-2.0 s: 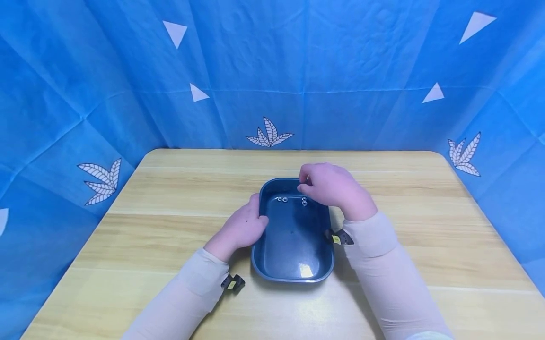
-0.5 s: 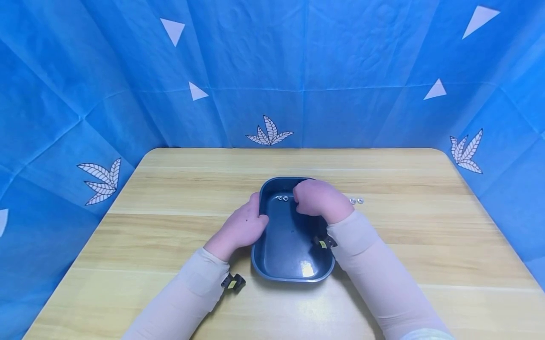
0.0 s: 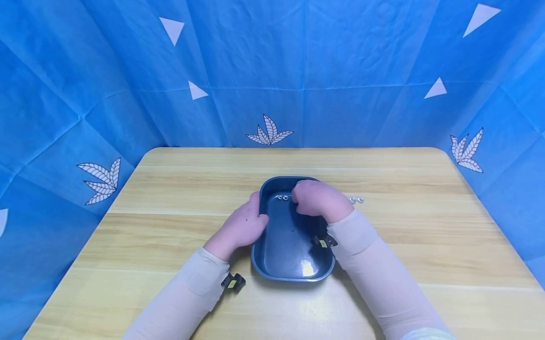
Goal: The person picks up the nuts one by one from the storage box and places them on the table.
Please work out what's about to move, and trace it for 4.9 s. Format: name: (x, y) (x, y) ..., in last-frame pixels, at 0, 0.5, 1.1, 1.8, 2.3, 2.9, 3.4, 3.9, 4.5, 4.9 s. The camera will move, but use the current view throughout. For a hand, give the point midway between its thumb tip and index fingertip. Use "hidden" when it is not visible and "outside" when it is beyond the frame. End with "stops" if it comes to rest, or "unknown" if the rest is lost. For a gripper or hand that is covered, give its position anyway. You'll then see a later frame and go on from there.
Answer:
right hand: (299, 206) (299, 206) (297, 211) (299, 216) (297, 215) (296, 211) (302, 206) (310, 201) (318, 196) (323, 193)

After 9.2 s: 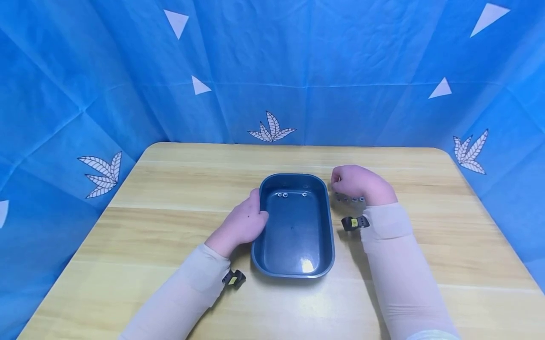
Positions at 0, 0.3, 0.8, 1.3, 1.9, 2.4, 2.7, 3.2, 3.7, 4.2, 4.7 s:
right hand: (332, 187) (330, 185) (330, 183) (328, 181) (320, 182) (311, 184) (306, 185) (299, 191) (295, 199) stops

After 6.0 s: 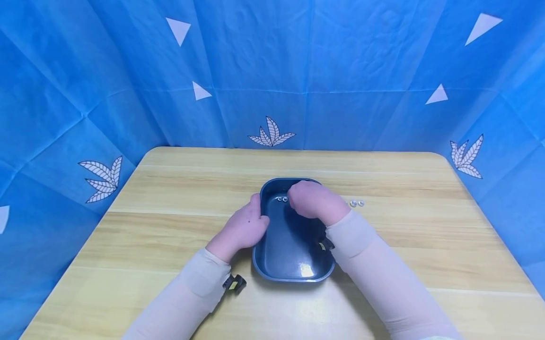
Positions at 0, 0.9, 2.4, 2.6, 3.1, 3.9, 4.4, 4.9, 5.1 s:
small silver hex nut: hidden hidden (339, 180) (342, 184) (345, 190) hidden hidden hidden hidden
right hand: (294, 208) (294, 191) (335, 181) (338, 185) (341, 194) stops

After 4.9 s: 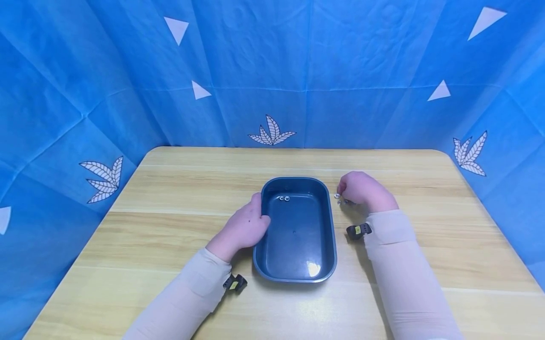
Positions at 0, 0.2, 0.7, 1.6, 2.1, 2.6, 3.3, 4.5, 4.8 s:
right hand: (343, 196) (341, 195) (342, 194) (333, 181) (330, 181) (327, 180) (319, 182) (284, 187) (282, 190)

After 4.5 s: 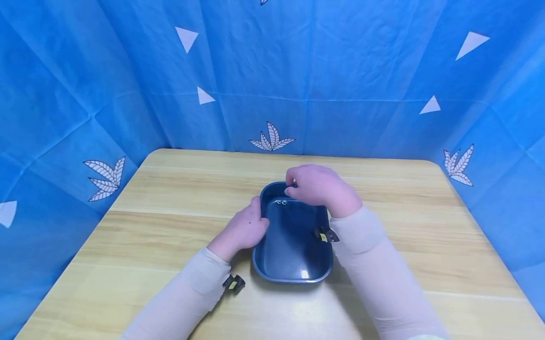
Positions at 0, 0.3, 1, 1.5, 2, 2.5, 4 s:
right hand: (284, 190) (282, 193) (285, 203) (284, 205) (285, 206) (285, 211) (290, 202)

